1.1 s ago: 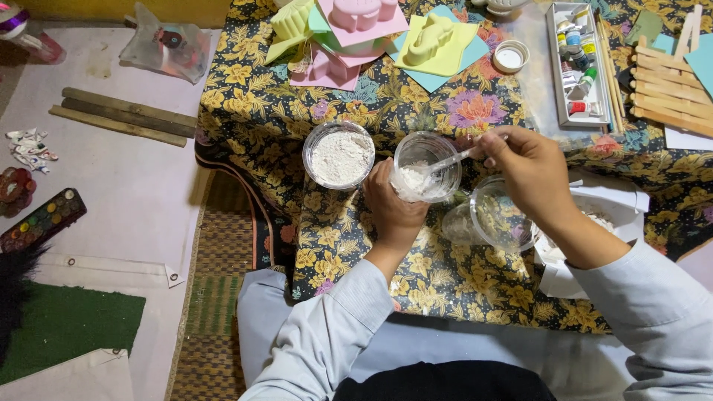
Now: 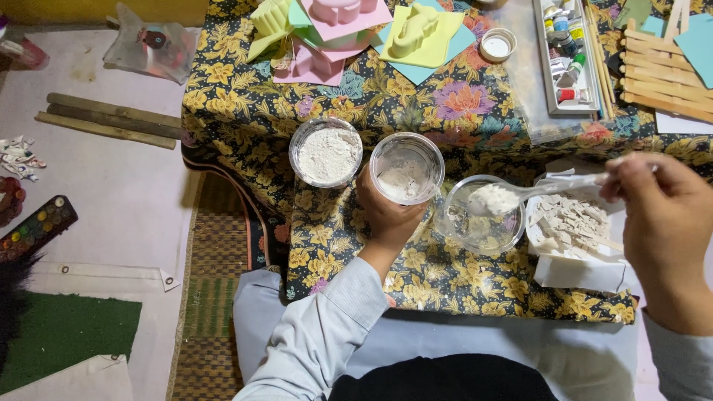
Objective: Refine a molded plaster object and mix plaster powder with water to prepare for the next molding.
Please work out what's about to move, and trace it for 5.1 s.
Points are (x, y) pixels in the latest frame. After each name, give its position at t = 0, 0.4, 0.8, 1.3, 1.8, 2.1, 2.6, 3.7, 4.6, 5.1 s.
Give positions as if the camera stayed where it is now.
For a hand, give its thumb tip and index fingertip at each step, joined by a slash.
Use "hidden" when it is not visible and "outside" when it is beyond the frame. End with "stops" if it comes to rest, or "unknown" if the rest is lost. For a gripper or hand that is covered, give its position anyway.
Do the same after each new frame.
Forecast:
clear plastic spoon: (551, 186) (495, 227) (543, 173) (422, 176) (449, 164) (457, 157) (537, 167) (409, 173) (424, 167) (446, 160)
left hand: (427, 192)/(369, 163) (430, 193)/(368, 165) (433, 192)/(389, 156) (428, 189)/(397, 157) (426, 190)/(380, 157) (428, 189)/(377, 157) (428, 190)/(376, 158) (416, 183)/(385, 156) (406, 187)/(365, 164) (410, 191)/(360, 164)
right hand: (620, 159)/(605, 169) (511, 242)/(513, 238) (629, 159)/(614, 169) (428, 164)/(429, 163) (477, 142)/(467, 148) (506, 133)/(494, 138) (619, 147)/(602, 152) (423, 170)/(419, 170) (438, 145)/(432, 152) (503, 138)/(486, 143)

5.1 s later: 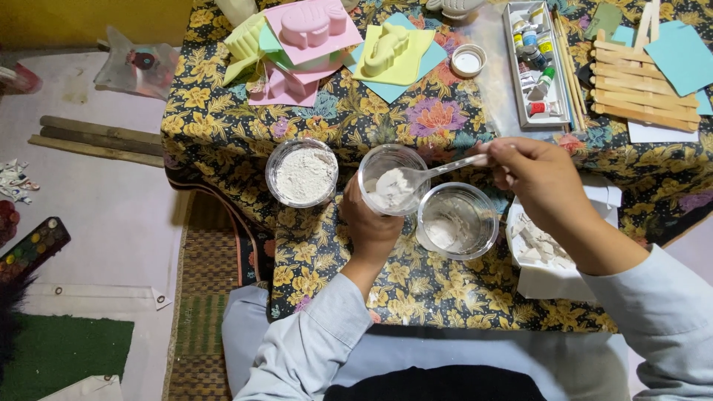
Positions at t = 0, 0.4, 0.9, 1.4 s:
clear plastic spoon: (439, 170) (524, 185) (506, 234) (413, 193)
left hand: (406, 201)/(355, 177) (402, 209)/(346, 181) (400, 234)/(338, 202) (360, 262)/(343, 245)
right hand: (494, 148)/(478, 153) (600, 174)/(579, 180) (579, 270)/(580, 263) (431, 193)/(432, 186)

